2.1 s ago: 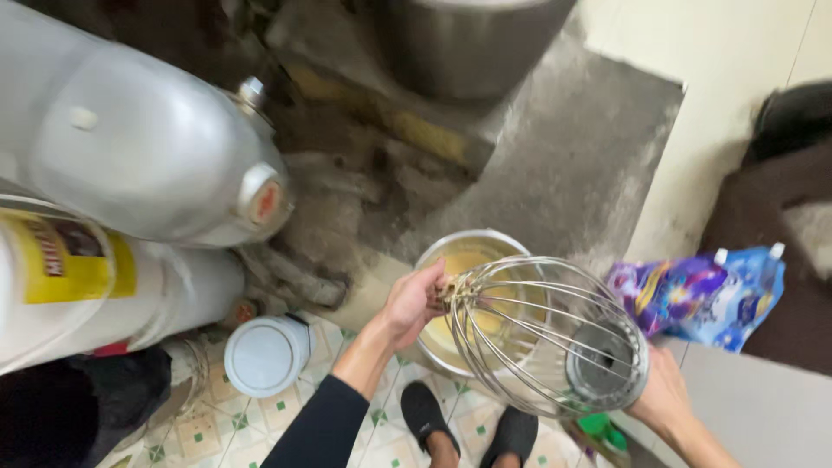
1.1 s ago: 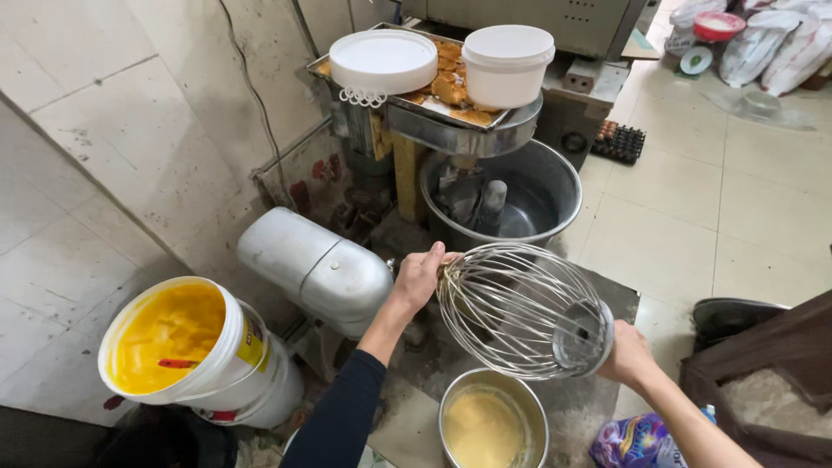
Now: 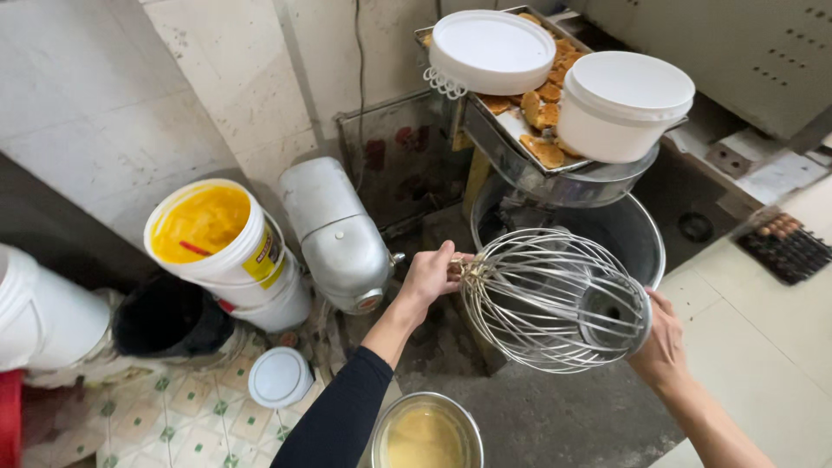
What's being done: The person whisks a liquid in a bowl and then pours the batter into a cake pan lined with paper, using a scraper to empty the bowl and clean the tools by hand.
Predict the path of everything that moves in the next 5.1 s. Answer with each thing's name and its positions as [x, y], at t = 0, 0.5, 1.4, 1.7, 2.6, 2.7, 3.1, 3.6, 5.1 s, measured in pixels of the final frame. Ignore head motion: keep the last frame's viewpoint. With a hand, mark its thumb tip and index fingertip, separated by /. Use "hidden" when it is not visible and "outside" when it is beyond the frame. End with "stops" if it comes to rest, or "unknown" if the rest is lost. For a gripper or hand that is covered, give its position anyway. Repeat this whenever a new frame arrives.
large wire whisk attachment: [556, 300] [551, 299] [559, 308] [562, 307] [563, 313] [566, 315] [565, 323] [556, 293] hidden
left hand: [449, 242]/[471, 259] [454, 249]/[471, 267] [457, 247]/[472, 268] [463, 254]/[472, 277] [464, 278]/[475, 307] [462, 273]/[475, 302] [442, 250]/[466, 267] [418, 296]/[442, 311] [116, 376]/[162, 363]
right hand: [612, 321]/[615, 297] [613, 319]/[617, 303] [606, 337]/[614, 319] [624, 319]/[630, 306] [625, 324]/[632, 306] [627, 323]/[636, 300] [643, 334]/[642, 322] [570, 303]/[596, 305] [282, 274]/[288, 274]

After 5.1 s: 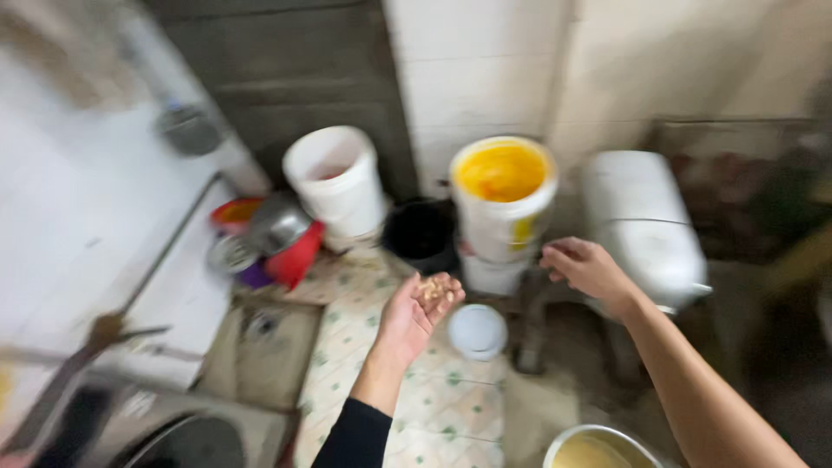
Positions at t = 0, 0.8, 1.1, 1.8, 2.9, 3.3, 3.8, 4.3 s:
white plastic dough scraper: hidden hidden hidden hidden [211, 206] [195, 129] [375, 120] [621, 273]
left hand: [412, 274]/[441, 280] [147, 291]/[179, 274] [123, 267]/[152, 253] [111, 242]/[134, 233] [119, 222]/[140, 210] [142, 192]/[176, 186] [369, 135]/[377, 131] [597, 263]/[610, 264]
right hand: [548, 252]/[544, 254] [286, 198]/[291, 206] [257, 190]/[261, 194] [224, 225]/[232, 221] [209, 194]/[223, 204] [251, 119]/[226, 142] [453, 127]/[400, 139] outside/[802, 404]

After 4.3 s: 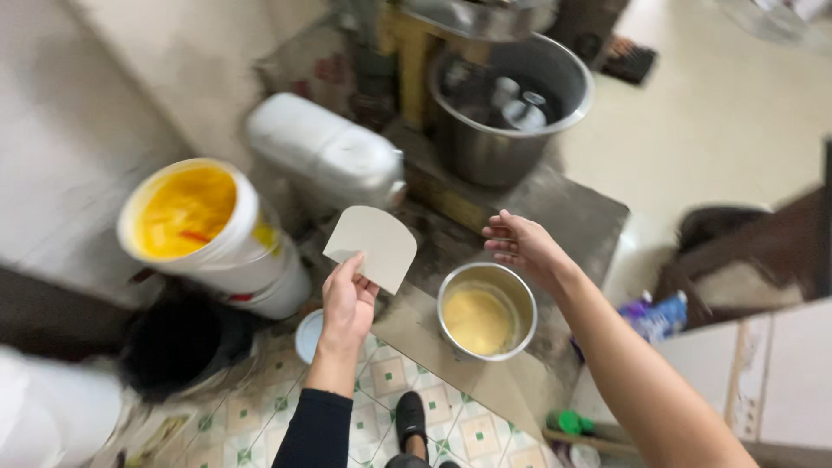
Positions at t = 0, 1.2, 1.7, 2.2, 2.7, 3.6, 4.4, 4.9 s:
steel mixing bowl of batter: [486, 312] [488, 352] [570, 334] [739, 178] outside outside outside outside
white plastic dough scraper: [372, 247] [476, 308] [536, 267] [685, 126] outside outside outside outside
left hand: [355, 256]/[361, 248] [468, 301]/[471, 301] [524, 260]/[530, 261] [681, 109]/[685, 113] outside outside outside outside
right hand: [505, 212]/[490, 223] [544, 356]/[542, 349] [631, 319]/[630, 315] outside outside outside outside outside

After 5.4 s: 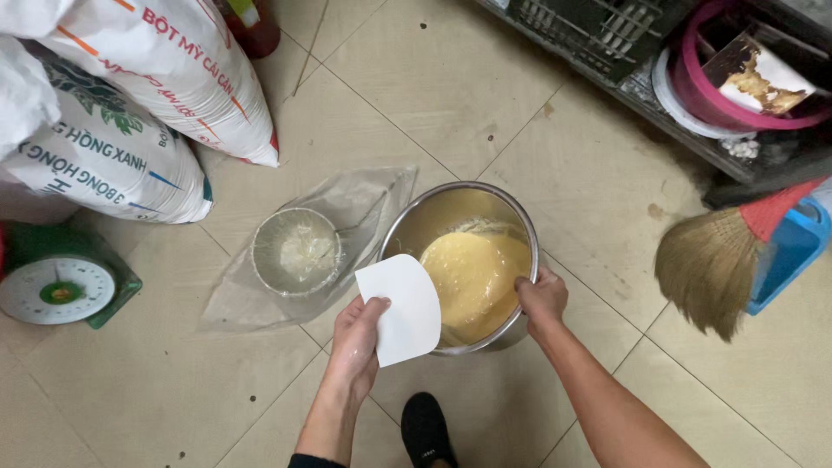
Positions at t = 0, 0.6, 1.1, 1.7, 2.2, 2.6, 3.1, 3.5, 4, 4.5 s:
steel mixing bowl of batter: [459, 268] [449, 256] [453, 233] [525, 269] [523, 256] [519, 255] [508, 255] [517, 242] [514, 241] [520, 255]
white plastic dough scraper: [400, 308] [397, 236] [406, 204] [489, 202] [528, 315] [520, 197] [507, 329] [504, 197] [521, 297] hidden
left hand: [385, 302]/[395, 294] [380, 229]/[391, 216] [403, 200]/[395, 187] [518, 218]/[514, 207] [524, 294]/[525, 284] [531, 220]/[530, 211] [506, 319]/[498, 313] [525, 215]/[522, 210] [511, 273]/[511, 269] [487, 301]/[481, 302]
right hand: [521, 284]/[521, 276] [527, 248]/[524, 241] [521, 204]/[545, 189] [571, 193]/[568, 193] [612, 258]/[613, 264] [561, 184]/[568, 180] [593, 250]/[599, 259] [560, 174]/[566, 172] [580, 246]/[590, 244] [572, 199]/[581, 208]

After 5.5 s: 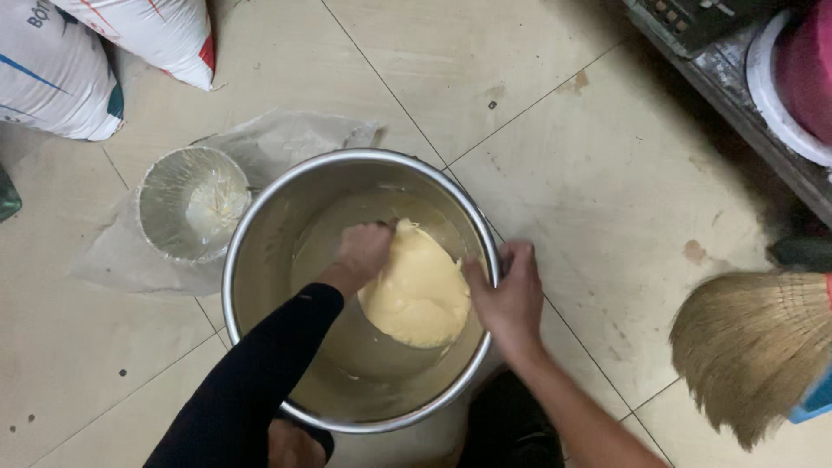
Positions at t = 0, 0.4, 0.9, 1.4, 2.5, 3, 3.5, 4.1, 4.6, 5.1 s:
steel mixing bowl of batter: [360, 290] [353, 298] [350, 301] [340, 295] [327, 313] [313, 306] [325, 287] [242, 367] [249, 256] [213, 210]
white plastic dough scraper: hidden [400, 351] [364, 351] hidden hidden [387, 336] [370, 346] [324, 270] [314, 160] [337, 76]
left hand: [377, 246]/[386, 225] [405, 330]/[403, 323] [368, 315]/[362, 313] [331, 275]/[328, 274] [360, 270]/[359, 261] [385, 316]/[383, 303] [375, 318]/[373, 305] [295, 288]/[303, 272] [299, 184]/[297, 154] [343, 91]/[347, 63]
right hand: [467, 255]/[501, 250] [464, 268]/[471, 293] [453, 234]/[464, 251] [435, 215]/[455, 231] [430, 269]/[466, 266] [422, 291]/[438, 305] [440, 249]/[446, 269] [363, 314]/[395, 267] [387, 216]/[401, 228] [361, 143]/[386, 162]

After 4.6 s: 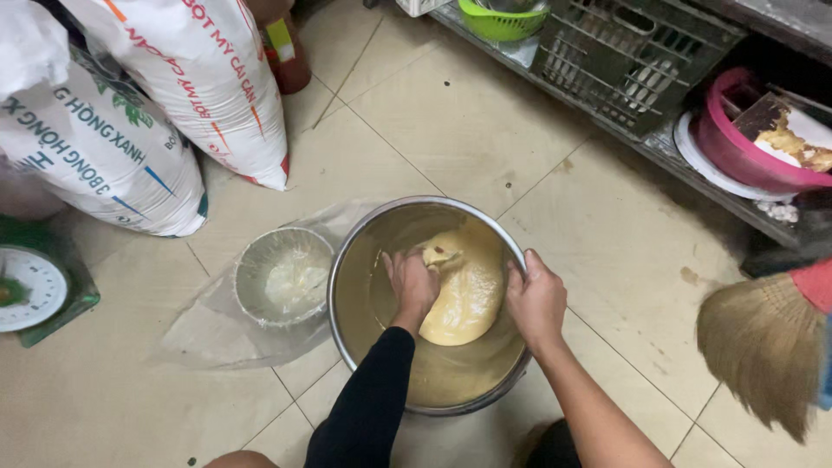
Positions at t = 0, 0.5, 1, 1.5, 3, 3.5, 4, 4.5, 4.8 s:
steel mixing bowl of batter: [430, 306] [413, 277] [419, 267] [400, 249] [422, 263] [389, 200] [330, 180] [347, 193] [351, 184]
white plastic dough scraper: [439, 255] [443, 206] [404, 216] [449, 277] [422, 228] [385, 188] [321, 122] [340, 195] [349, 230]
left hand: [431, 271]/[427, 253] [448, 214]/[449, 198] [408, 225]/[402, 216] [447, 260]/[446, 261] [403, 227]/[404, 224] [364, 203]/[366, 195] [321, 146]/[325, 122] [308, 154]/[301, 153] [336, 231]/[337, 226]
right hand: [515, 265]/[523, 272] [498, 227]/[513, 234] [496, 214]/[505, 219] [479, 201]/[486, 201] [463, 176]/[467, 164] [428, 125]/[422, 112] [392, 94]/[395, 93] [395, 118]/[403, 124] [402, 121]/[403, 121]

